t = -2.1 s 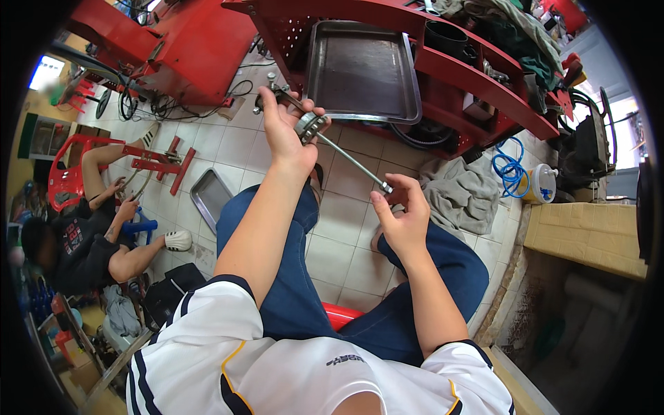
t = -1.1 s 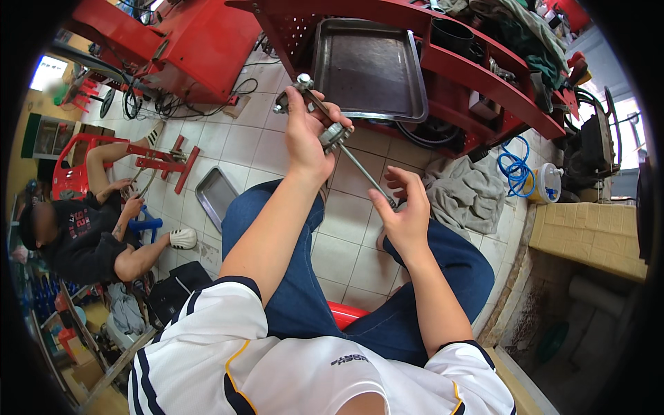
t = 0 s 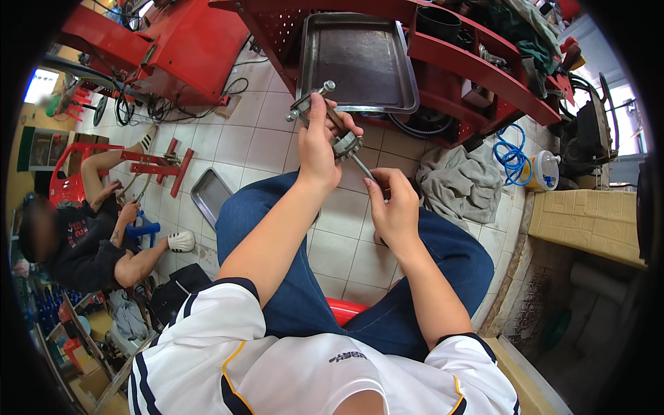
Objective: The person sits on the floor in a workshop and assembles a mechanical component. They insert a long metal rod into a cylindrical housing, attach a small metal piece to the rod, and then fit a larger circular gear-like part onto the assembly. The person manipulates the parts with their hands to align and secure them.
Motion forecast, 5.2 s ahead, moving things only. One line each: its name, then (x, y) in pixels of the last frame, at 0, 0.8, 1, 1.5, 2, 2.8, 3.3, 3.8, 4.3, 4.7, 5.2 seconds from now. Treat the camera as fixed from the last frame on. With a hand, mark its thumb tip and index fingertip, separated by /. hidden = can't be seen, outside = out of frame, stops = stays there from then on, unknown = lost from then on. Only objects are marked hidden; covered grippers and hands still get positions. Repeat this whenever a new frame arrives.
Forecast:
metal puller tool with threaded rod: (345, 145) (430, 173) (442, 183) (435, 181) (437, 179) (437, 180) (435, 181) stops
left hand: (309, 96)/(336, 104) (389, 146)/(404, 147) (397, 146)/(426, 185) (396, 150)/(435, 210) (412, 219)/(422, 204) (415, 224)/(408, 207) (410, 227)/(408, 205) (403, 231)/(405, 206) (408, 242)/(405, 202) (406, 232)/(410, 211) (404, 229)/(408, 214)
right hand: (369, 181)/(374, 175) (443, 143)/(432, 147) (464, 149)/(446, 152) (440, 143)/(430, 157) (446, 142)/(436, 153) (461, 143)/(441, 152) (459, 142)/(439, 153) (454, 144)/(438, 154) (451, 146)/(437, 155) (448, 146)/(435, 153) (446, 147)/(431, 155)

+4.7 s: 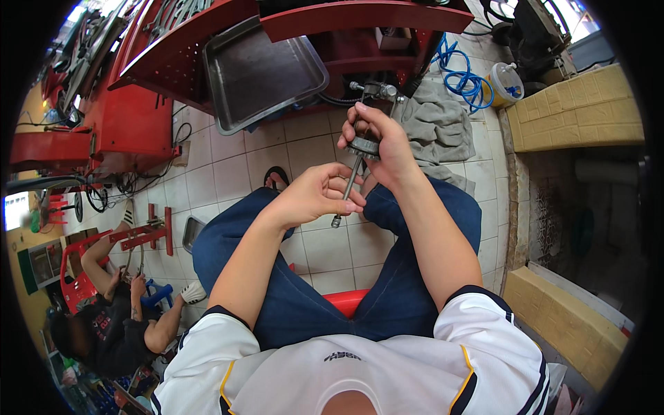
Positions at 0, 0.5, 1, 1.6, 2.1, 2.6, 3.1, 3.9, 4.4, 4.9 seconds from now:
metal puller tool with threaded rod: (364, 147) (361, 149) (360, 150) (361, 150) (359, 152) (359, 151) (361, 150) (364, 148) (366, 147) (356, 181)
left hand: (357, 209)/(359, 185) (352, 208)/(358, 190) (350, 213)/(364, 187) (351, 211)/(364, 191) (359, 209)/(368, 183) (357, 208)/(360, 183) (352, 218)/(354, 193) (349, 217)/(362, 198) (354, 212)/(361, 199) (351, 236)/(360, 217)

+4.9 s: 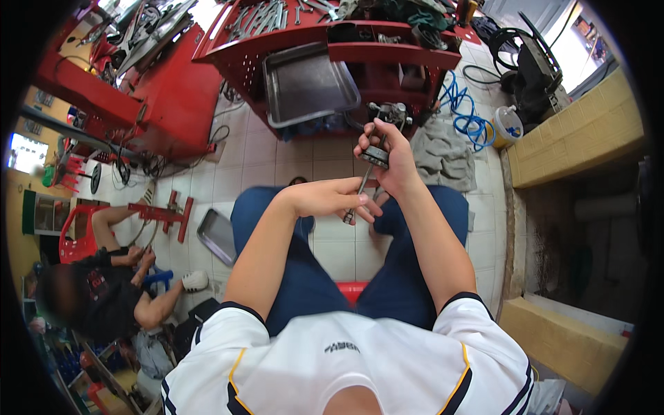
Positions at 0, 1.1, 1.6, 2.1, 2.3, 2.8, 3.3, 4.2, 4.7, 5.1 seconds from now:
metal puller tool with threaded rod: (375, 157) (365, 263) (351, 274) (354, 271) (359, 270) (360, 269) stops
left hand: (366, 197)/(374, 193) (357, 288)/(361, 288) (358, 303)/(361, 292) (357, 299)/(358, 287) (354, 307)/(363, 293) (355, 308)/(365, 291) (360, 309)/(363, 284) (358, 309)/(360, 287) (358, 304)/(360, 285) (356, 299)/(361, 289)
right hand: (380, 119)/(368, 131) (393, 241)/(356, 236) (375, 242)/(338, 246) (373, 239)/(337, 245) (376, 237)/(342, 243) (379, 236)/(344, 242) (380, 234)/(346, 242) (378, 235)/(344, 243) (383, 233)/(348, 239) (382, 233)/(347, 239)

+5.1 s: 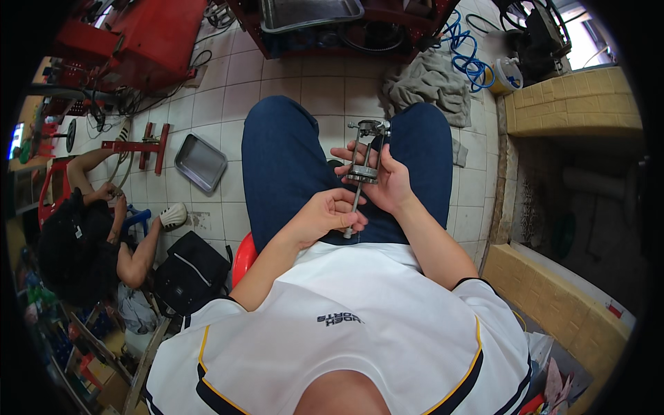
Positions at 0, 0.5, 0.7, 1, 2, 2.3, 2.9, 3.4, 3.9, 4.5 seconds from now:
metal puller tool with threaded rod: (363, 173) (359, 173) (363, 171) (356, 143) (331, 143) stops
left hand: (358, 212)/(361, 204) (358, 213)/(358, 203) (356, 208)/(367, 201) (349, 185)/(355, 179) (329, 184)/(330, 172) (329, 180)/(339, 170) (328, 178)/(335, 168) (322, 169)/(341, 163) (332, 176)/(340, 164) (334, 189)/(338, 171)
right hand: (387, 140)/(348, 144) (386, 140)/(347, 144) (388, 140)/(350, 143) (383, 117)/(342, 118) (358, 108)/(314, 116) stops

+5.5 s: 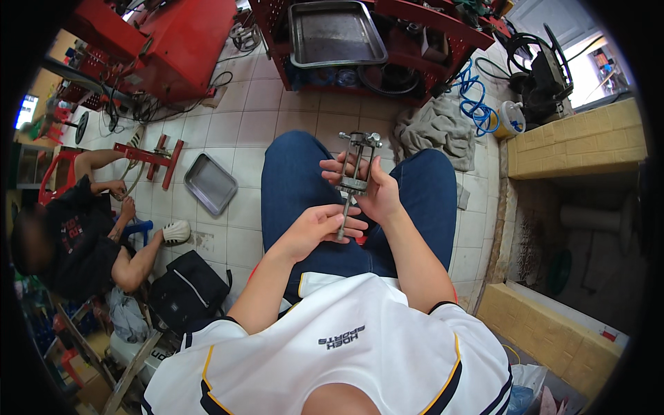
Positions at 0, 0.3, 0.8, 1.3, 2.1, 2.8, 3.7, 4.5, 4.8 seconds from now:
left hand: (348, 218)/(355, 214) (351, 219)/(357, 210) (353, 224)/(359, 211) (353, 232)/(352, 215) (353, 225)/(355, 216) (352, 219)/(355, 213) (338, 201)/(357, 202) (349, 208)/(361, 207) (351, 212)/(360, 208)
right hand: (381, 150)/(339, 156) (380, 151)/(338, 157) (378, 152)/(336, 160) (379, 150)/(338, 157) (379, 150)/(337, 159) (376, 151)/(334, 161) (363, 155)/(328, 164) stops

